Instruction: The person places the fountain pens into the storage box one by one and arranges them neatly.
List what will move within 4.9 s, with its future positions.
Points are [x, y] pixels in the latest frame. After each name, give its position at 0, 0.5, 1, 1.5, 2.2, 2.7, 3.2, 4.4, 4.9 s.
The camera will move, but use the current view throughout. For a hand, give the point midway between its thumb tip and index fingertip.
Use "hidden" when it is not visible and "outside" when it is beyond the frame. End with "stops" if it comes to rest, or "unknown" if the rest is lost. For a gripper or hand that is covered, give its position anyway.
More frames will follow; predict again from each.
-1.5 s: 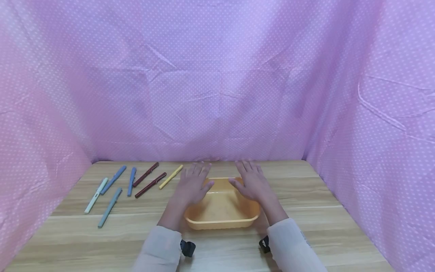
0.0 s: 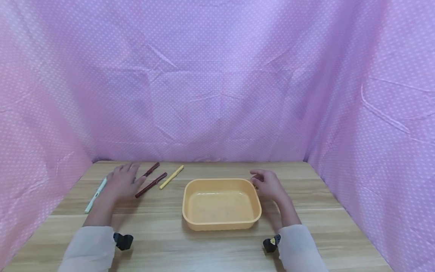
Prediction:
left hand: [139, 170] [124, 169] [111, 171] unknown

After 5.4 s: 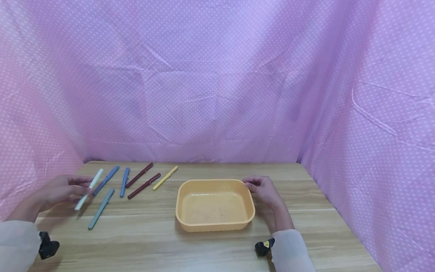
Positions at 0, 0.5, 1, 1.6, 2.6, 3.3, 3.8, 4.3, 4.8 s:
pale mint-green fountain pen: [89, 190] [98, 186] [104, 181] [114, 176] [136, 175] [141, 174] [147, 176] [151, 173] [160, 172]
left hand: [84, 186] [93, 183] [101, 178] [110, 174] [133, 172] [141, 173] [147, 173] [151, 171] [161, 170]

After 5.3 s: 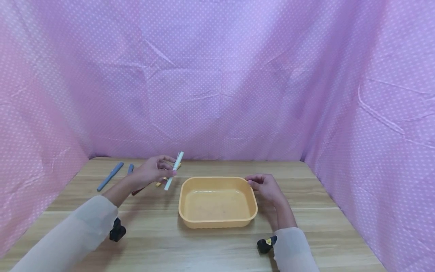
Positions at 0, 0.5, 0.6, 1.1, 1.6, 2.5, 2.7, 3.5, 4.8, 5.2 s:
pale mint-green fountain pen: [174, 171] [183, 173] [186, 174] [195, 176] [203, 181] [215, 193] [218, 195] [229, 202] [239, 204] [239, 204]
left hand: [173, 168] [182, 171] [185, 172] [195, 174] [203, 179] [216, 192] [218, 195] [230, 202] [238, 206] [238, 208]

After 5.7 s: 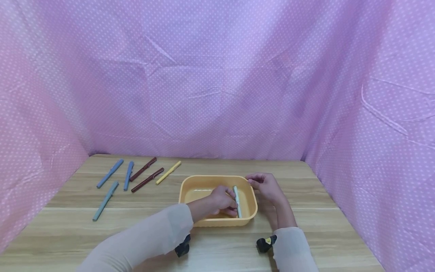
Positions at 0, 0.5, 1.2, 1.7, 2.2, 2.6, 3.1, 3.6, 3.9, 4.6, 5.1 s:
left hand: [236, 206] [235, 205] [225, 192] [216, 184] [203, 176] [192, 171] [180, 167] [176, 169] [173, 169] [167, 168] [164, 170]

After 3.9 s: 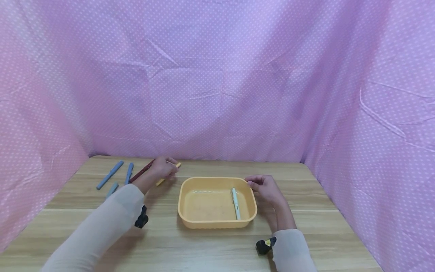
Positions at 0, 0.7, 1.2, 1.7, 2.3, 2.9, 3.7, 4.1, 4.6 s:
yellow fountain pen: [169, 174] [169, 174] [168, 173] [169, 172] [168, 172] [170, 173] [169, 167] [173, 164] [177, 162]

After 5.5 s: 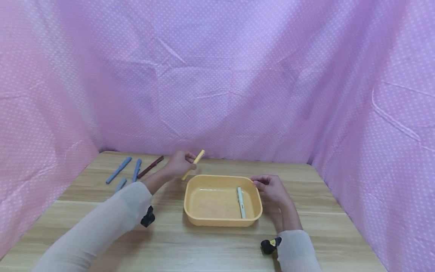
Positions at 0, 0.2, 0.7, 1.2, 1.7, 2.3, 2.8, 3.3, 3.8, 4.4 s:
yellow fountain pen: [193, 165] [194, 166] [200, 169] [208, 174] [213, 180] [216, 188] [220, 191] [223, 196] [227, 202] [230, 204]
left hand: [194, 165] [194, 166] [200, 170] [208, 174] [213, 180] [217, 188] [220, 192] [225, 197] [229, 203] [230, 207]

